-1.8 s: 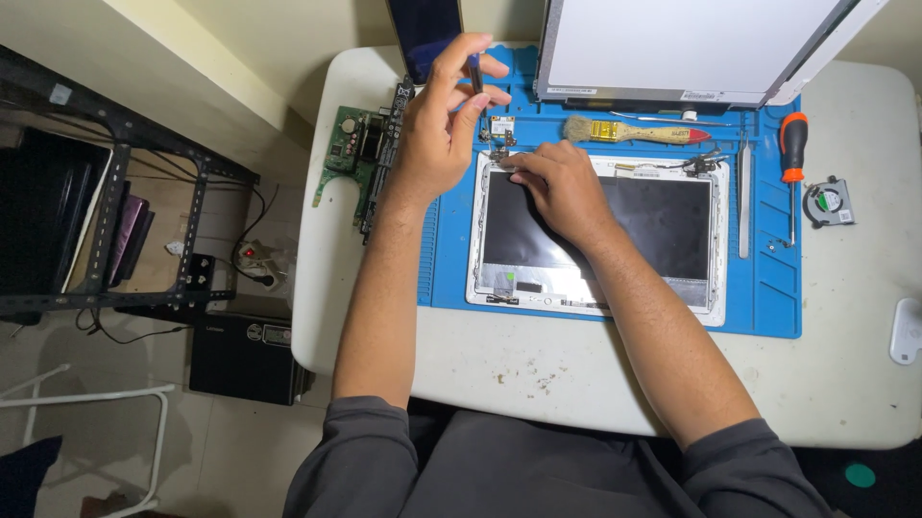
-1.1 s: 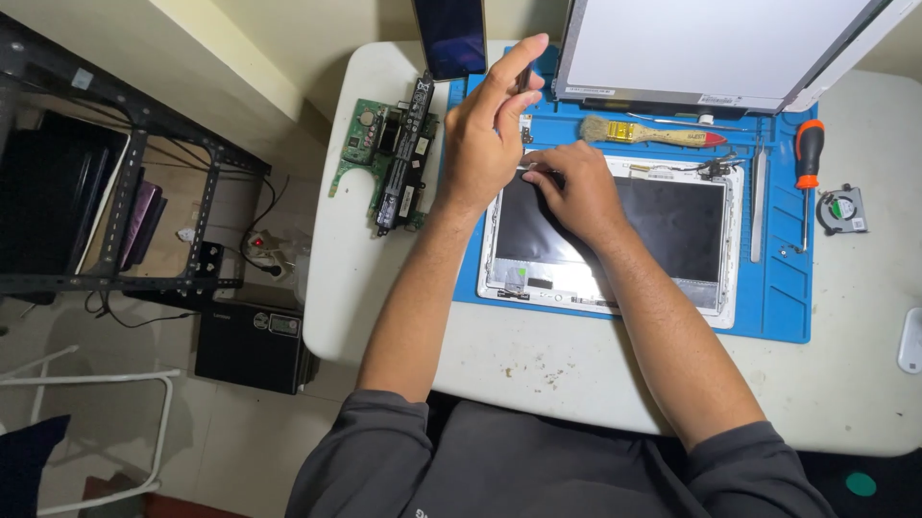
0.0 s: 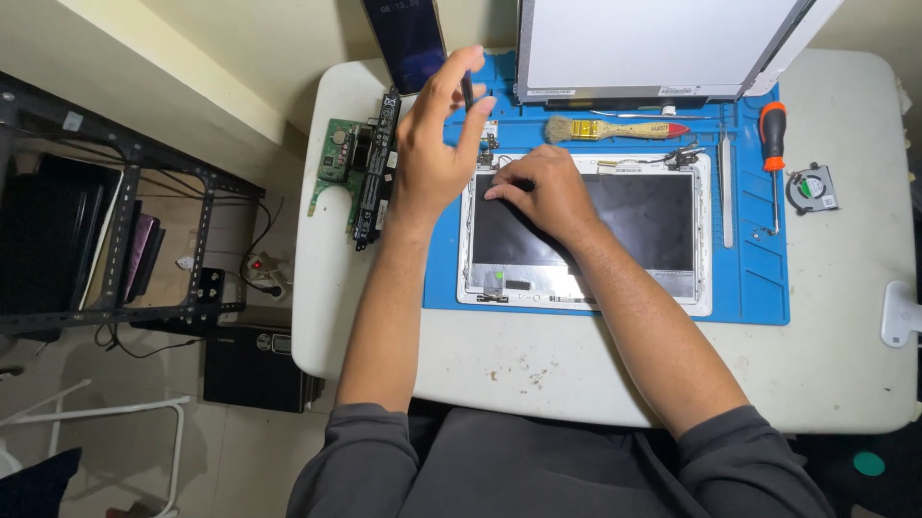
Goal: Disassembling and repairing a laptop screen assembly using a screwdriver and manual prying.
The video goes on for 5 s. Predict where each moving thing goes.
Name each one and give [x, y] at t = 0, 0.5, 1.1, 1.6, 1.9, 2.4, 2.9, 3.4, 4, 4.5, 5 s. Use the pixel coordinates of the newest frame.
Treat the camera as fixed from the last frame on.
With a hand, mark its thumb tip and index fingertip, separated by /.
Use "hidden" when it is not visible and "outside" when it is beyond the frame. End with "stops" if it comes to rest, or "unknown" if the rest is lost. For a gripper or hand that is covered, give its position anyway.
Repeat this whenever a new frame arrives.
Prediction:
black precision screwdriver with blue cap: [470, 98] [451, 93] [447, 96] [451, 97] [464, 96] [461, 94] [460, 93] [437, 90] [415, 101] [431, 109] [459, 112]
left hand: [480, 98]/[477, 59] [464, 94]/[453, 53] [450, 91]/[432, 42] [453, 85]/[436, 40] [461, 98]/[463, 48] [470, 95]/[462, 47] [479, 97]/[459, 46] [463, 87]/[420, 41] [429, 89]/[369, 47] [446, 101]/[404, 62] [463, 114]/[453, 70]
right hand: [484, 195]/[495, 186] [496, 170]/[517, 186] [484, 193]/[511, 185] [491, 181]/[498, 179] [492, 182]/[500, 177] [491, 183]/[503, 172] [493, 179]/[501, 173] [490, 182]/[501, 170] [495, 174]/[498, 168] stops

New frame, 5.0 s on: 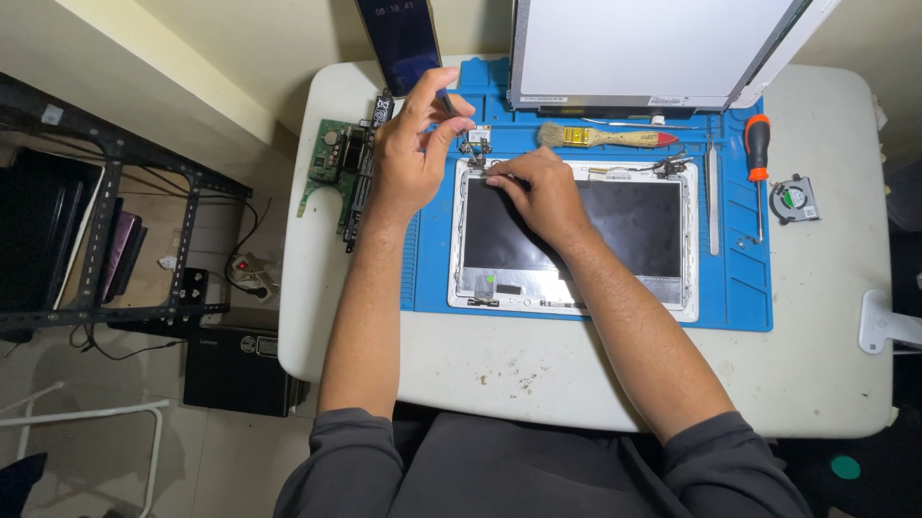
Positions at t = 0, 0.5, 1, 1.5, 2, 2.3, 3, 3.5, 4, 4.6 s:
black precision screwdriver with blue cap: [454, 115] [442, 110] [438, 112] [458, 111] [439, 106] [475, 106] [464, 99] [469, 96] [473, 98] [468, 108]
left hand: [458, 118]/[449, 73] [446, 110]/[432, 66] [445, 108]/[431, 66] [465, 115]/[464, 79] [472, 102]/[439, 64] [470, 108]/[487, 63] [484, 101]/[467, 52] [476, 100]/[473, 50] [476, 101]/[479, 53] [497, 98]/[477, 56]

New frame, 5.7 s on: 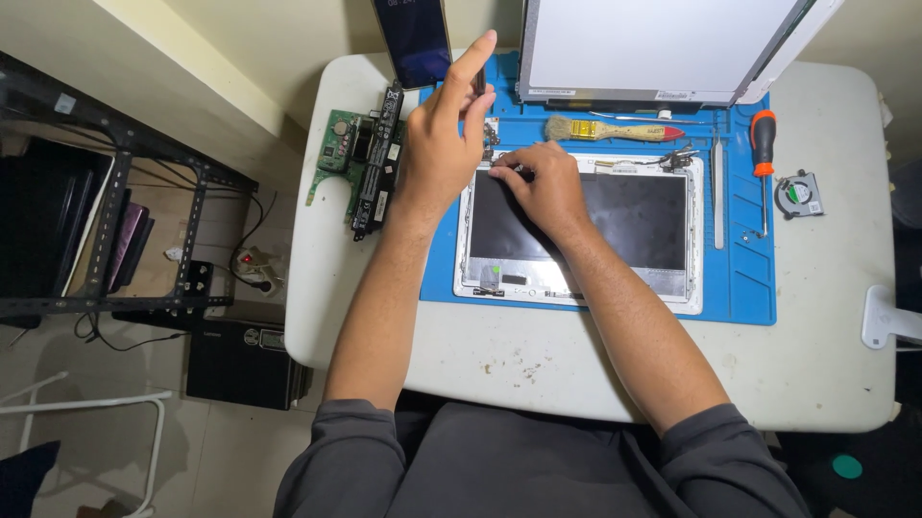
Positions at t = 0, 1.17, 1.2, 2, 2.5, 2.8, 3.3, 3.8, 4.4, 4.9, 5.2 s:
black precision screwdriver with blue cap: [480, 89] [434, 110] [435, 111] [383, 113] [412, 117] [410, 118] [406, 110] [517, 164] [525, 168] [543, 160] [576, 150]
long black laptop battery: [376, 158] [376, 158] [376, 158] [376, 158] [376, 158] [376, 158] [376, 158] [374, 101] [403, 153] [440, 146] [455, 138]
left hand: [485, 94]/[487, 44] [452, 100]/[408, 61] [454, 101]/[410, 62] [393, 102]/[325, 81] [412, 104]/[361, 81] [414, 107]/[358, 80] [409, 93]/[368, 58] [410, 88]/[381, 70] [421, 97]/[421, 74] [459, 79]/[455, 61] [449, 36]/[453, 23]
right hand: [491, 169]/[497, 171] [486, 175]/[494, 169] [487, 175]/[494, 169] [560, 168]/[558, 167] [761, 260]/[763, 253] [749, 260]/[754, 249] [636, 236]/[651, 204] [524, 182]/[508, 192] [532, 190]/[516, 198] [546, 182]/[529, 190] [574, 173]/[554, 178]

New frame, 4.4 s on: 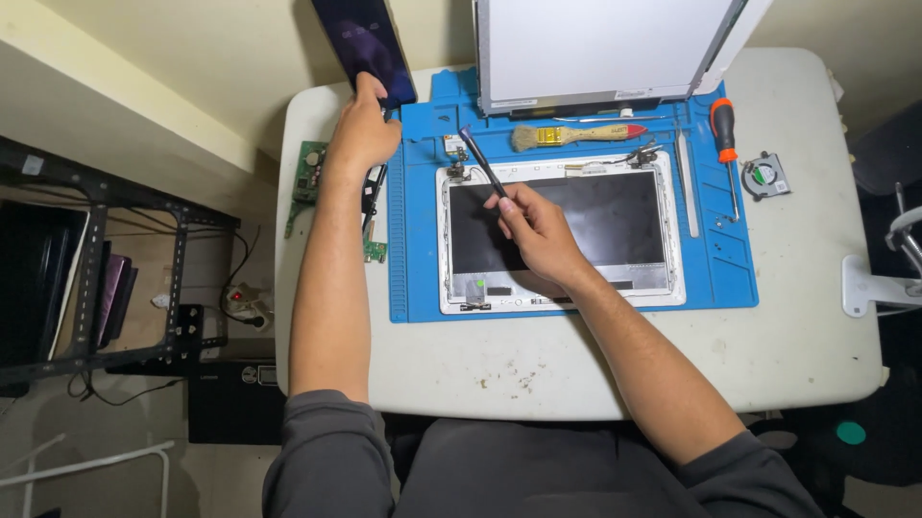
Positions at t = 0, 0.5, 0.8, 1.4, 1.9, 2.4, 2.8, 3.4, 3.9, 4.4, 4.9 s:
black precision screwdriver with blue cap: [494, 180] [511, 170] [542, 157] [539, 156] [535, 160] [531, 163] [526, 165] [525, 145] [404, 134] [404, 132] [413, 124]
long black laptop battery: [372, 180] [398, 175] [411, 166] [331, 171] [389, 126] [347, 202] [349, 201] [322, 196] stops
left hand: [385, 121]/[383, 99] [419, 101]/[413, 85] [402, 63]/[404, 49] [317, 84]/[315, 69] [399, 119]/[395, 97] [408, 128]/[396, 105] [400, 133]/[388, 111] [421, 129]/[419, 112] [406, 130]/[413, 128] [404, 128]/[414, 128] [408, 120]/[424, 117]
right hand: [503, 200]/[490, 210] [517, 192]/[501, 201] [543, 179]/[524, 186] [537, 181]/[522, 192] [537, 182]/[520, 196] [532, 185]/[516, 198] [531, 188]/[512, 196] [528, 173]/[510, 167] [465, 180]/[468, 157] [472, 200]/[471, 182] [471, 201]/[471, 182]

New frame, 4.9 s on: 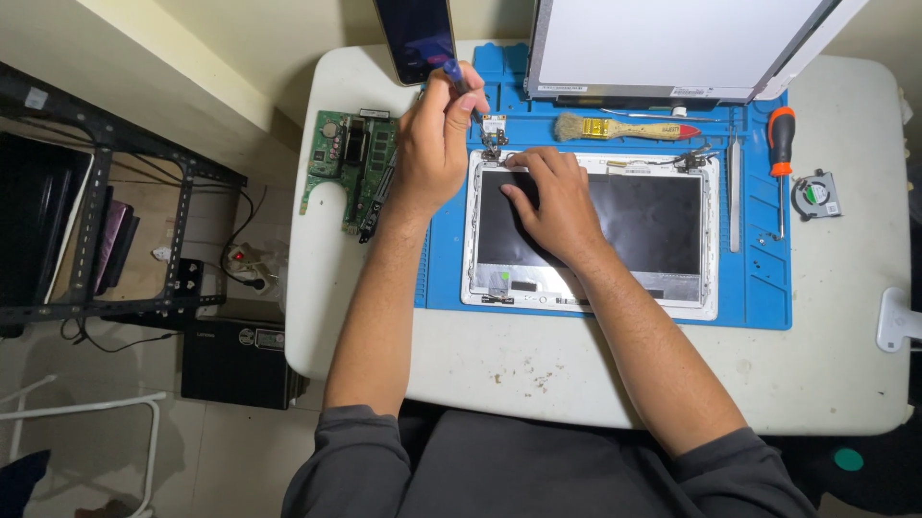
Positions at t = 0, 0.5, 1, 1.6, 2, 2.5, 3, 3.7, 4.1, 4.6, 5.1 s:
black precision screwdriver with blue cap: [467, 98] [492, 95] [490, 91] [484, 82] [479, 74] [490, 82] [479, 85] [487, 81] [492, 90] [501, 79] [497, 83]
left hand: [463, 93]/[479, 91] [487, 94]/[507, 90] [506, 96]/[489, 93] [486, 83]/[495, 72] [483, 72]/[490, 68] [488, 85]/[507, 84] [478, 85]/[491, 92] [488, 87]/[501, 87] [499, 94]/[506, 99] [504, 86]/[505, 83] [517, 78]/[487, 97]
right hand: [506, 186]/[509, 166] [505, 186]/[507, 159] [506, 187]/[505, 156] [507, 187]/[505, 156] [506, 187]/[505, 155] [506, 186]/[505, 155] [506, 186]/[505, 155] [506, 187]/[505, 154] [504, 189]/[504, 156] [510, 179]/[514, 155] [491, 156]/[504, 130]

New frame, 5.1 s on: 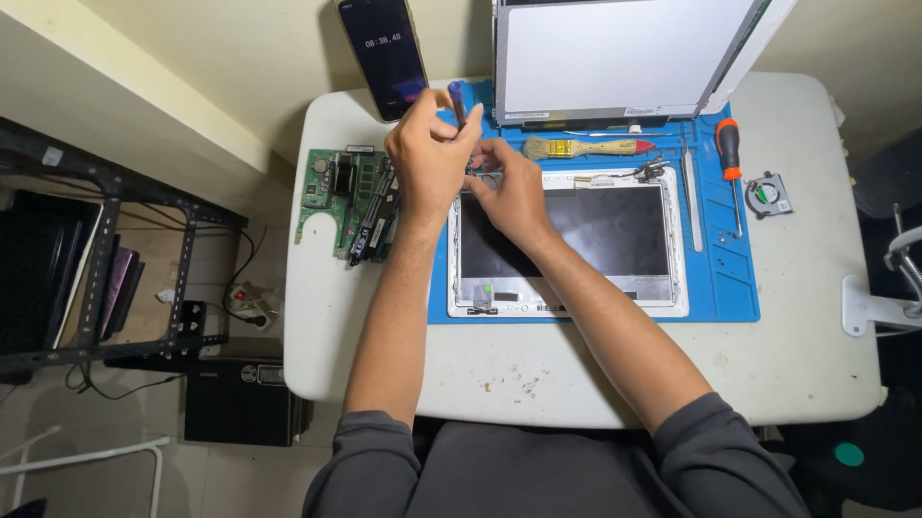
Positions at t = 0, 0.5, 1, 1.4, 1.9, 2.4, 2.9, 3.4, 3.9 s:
black precision screwdriver with blue cap: [461, 115] [468, 114] [472, 116] [471, 122] [465, 124] [427, 127] [393, 122] [415, 128] [427, 135]
left hand: [479, 110]/[453, 127] [476, 125]/[490, 114] [497, 123]/[477, 122] [487, 134]/[474, 131] [467, 139]/[478, 121] [447, 124]/[428, 130] [411, 110]/[397, 118] [428, 119]/[414, 134] [441, 128]/[426, 138]
right hand: [466, 179]/[476, 156] [477, 174]/[492, 123] [476, 174]/[494, 133] [468, 175]/[490, 137] [475, 172]/[487, 134] [475, 182]/[482, 160] [496, 166]/[499, 164] [746, 238]/[737, 233] [747, 260]/[742, 244]

